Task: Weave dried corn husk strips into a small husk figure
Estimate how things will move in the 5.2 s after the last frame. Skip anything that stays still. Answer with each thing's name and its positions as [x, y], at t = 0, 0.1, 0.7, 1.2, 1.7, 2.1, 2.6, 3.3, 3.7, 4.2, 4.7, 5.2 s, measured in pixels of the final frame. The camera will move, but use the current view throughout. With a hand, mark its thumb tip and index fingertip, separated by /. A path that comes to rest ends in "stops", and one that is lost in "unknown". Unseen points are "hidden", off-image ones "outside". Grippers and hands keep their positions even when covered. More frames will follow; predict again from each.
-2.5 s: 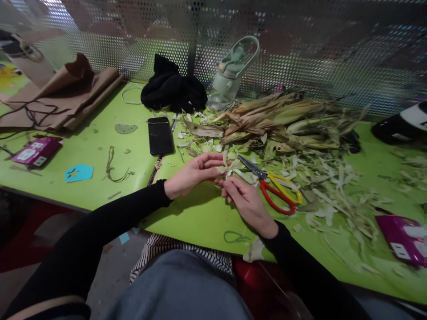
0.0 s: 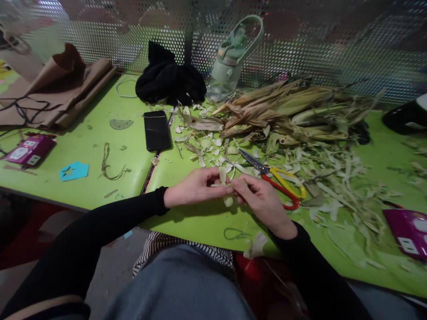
small woven corn husk figure: [228, 185] [229, 189] [234, 194] [228, 179] [226, 183] [230, 194] [236, 199] [226, 175] [228, 175] [227, 173] [225, 178] [229, 180]
left hand: [238, 192]/[229, 189] [239, 196]/[231, 194] [236, 196]/[233, 200] [235, 183]/[227, 183] [234, 185]/[229, 186] [237, 194]/[229, 201] [240, 198]/[234, 204] [230, 175]/[227, 175] [231, 182]/[229, 179] [232, 174]/[226, 176] [228, 181]/[226, 183] [234, 189]/[227, 187]
right hand: [229, 178]/[235, 193] [230, 180]/[238, 200] [240, 182]/[254, 206] [222, 189]/[232, 205] [224, 193]/[233, 209] [228, 179]/[229, 183] [234, 174]/[232, 180] [227, 188]/[217, 188] [233, 177]/[233, 179] [230, 180]/[234, 179] [228, 187]/[224, 186] [231, 181]/[237, 175]

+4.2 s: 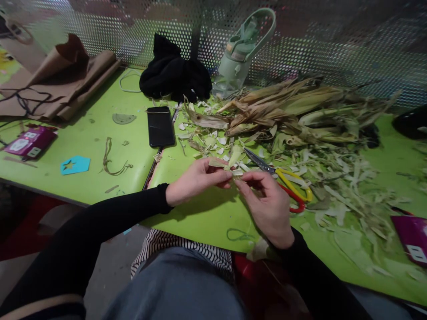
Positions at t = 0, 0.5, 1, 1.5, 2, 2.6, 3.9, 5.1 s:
small woven corn husk figure: [233, 172] [231, 177] [235, 180] [236, 176] [236, 175] [234, 180] [238, 186] [234, 185]
left hand: [239, 174]/[232, 175] [233, 181]/[232, 183] [240, 190]/[232, 187] [241, 181]/[234, 182] [237, 177]/[233, 177] [234, 180]/[234, 178] [236, 185]/[235, 188] [233, 187]/[234, 190]
right hand: [236, 180]/[240, 179] [233, 187]/[230, 185] [236, 181]/[244, 175] [238, 181]/[240, 179] [233, 184]/[234, 186] [238, 186]/[231, 183] [239, 182]/[242, 187] [237, 184]/[236, 183]

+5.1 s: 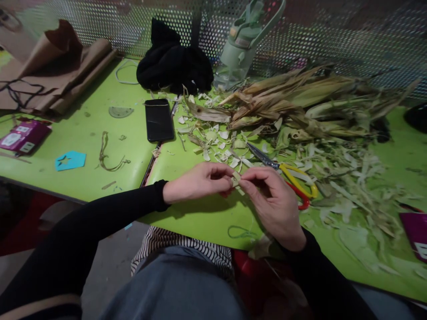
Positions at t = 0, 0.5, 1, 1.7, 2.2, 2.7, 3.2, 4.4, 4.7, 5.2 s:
small woven corn husk figure: [236, 181] [237, 181] [238, 186] [237, 185] [237, 184] [241, 185] stops
left hand: [235, 183]/[237, 186] [240, 182]/[240, 186] [235, 180]/[238, 183] [237, 182]/[240, 183] [235, 185]/[233, 179] [241, 184]/[235, 181] [244, 186]/[236, 184] [245, 190]/[232, 188] [248, 188]/[232, 187] [242, 185]/[240, 179]
right hand: [239, 180]/[239, 179] [239, 185]/[237, 185] [241, 183]/[242, 187] [241, 184]/[243, 190] [240, 183]/[239, 185] [245, 183]/[247, 180] [245, 180]/[248, 178] [243, 177]/[244, 183] [249, 175]/[246, 180] [241, 174]/[245, 179]

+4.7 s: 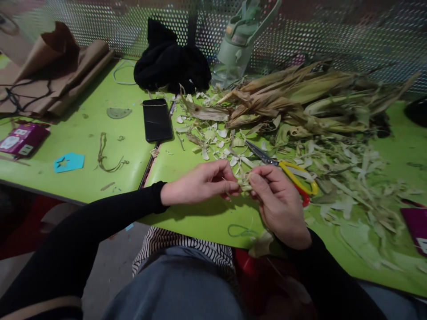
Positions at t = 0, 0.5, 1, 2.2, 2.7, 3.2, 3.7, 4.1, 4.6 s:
small woven corn husk figure: [244, 185] [241, 185] [236, 177] [239, 183] [235, 189] [239, 181] [240, 189] [236, 180] [237, 177]
left hand: [247, 186]/[230, 185] [241, 183]/[238, 177] [236, 168]/[235, 168] [239, 186]/[240, 178] [234, 196]/[234, 192] [242, 187]/[236, 180] [241, 186]/[232, 194] [240, 175]/[231, 174] [240, 170]/[232, 174]
right hand: [247, 173]/[245, 178] [239, 172]/[243, 177] [237, 175]/[234, 185] [244, 174]/[242, 178] [241, 181]/[250, 199] [239, 176]/[238, 173] [238, 179]/[241, 184] [237, 175]/[240, 178] [238, 175]/[241, 187]

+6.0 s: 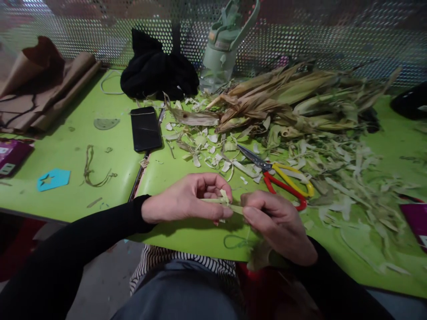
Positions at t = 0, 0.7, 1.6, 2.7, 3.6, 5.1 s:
small woven corn husk figure: [225, 202] [228, 194] [222, 204] [231, 193] [224, 190] [231, 192]
left hand: [236, 214]/[226, 196] [230, 199]/[224, 187] [231, 216]/[226, 201] [233, 195]/[220, 195] [227, 184]/[222, 197] [239, 205]/[232, 188]
right hand: [239, 200]/[254, 222] [228, 189]/[220, 179] [227, 204]/[231, 213] [235, 185]/[239, 200] [228, 187]/[231, 198] [235, 184]/[239, 202]

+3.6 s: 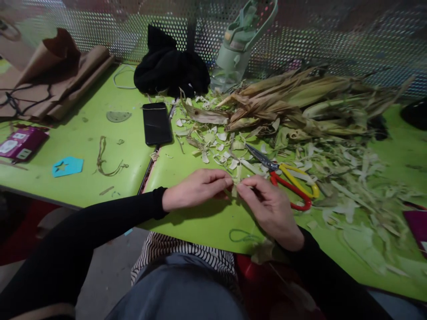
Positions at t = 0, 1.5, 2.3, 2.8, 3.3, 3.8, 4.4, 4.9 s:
small woven corn husk figure: [235, 186] [242, 187] [241, 195] [244, 195] [242, 190] [243, 199] [240, 178] [239, 194]
left hand: [238, 180]/[232, 192] [251, 200]/[243, 184] [250, 210]/[243, 194] [252, 207]/[237, 196] [251, 204]/[239, 191] [247, 209]/[241, 198] [240, 185]/[237, 177] [245, 200]/[240, 188]
right hand: [238, 183]/[240, 194] [246, 180]/[249, 198] [245, 180]/[251, 199] [253, 178]/[251, 197] [243, 189]/[254, 210] [248, 183]/[255, 204] [258, 171]/[247, 187] [238, 179]/[235, 196]

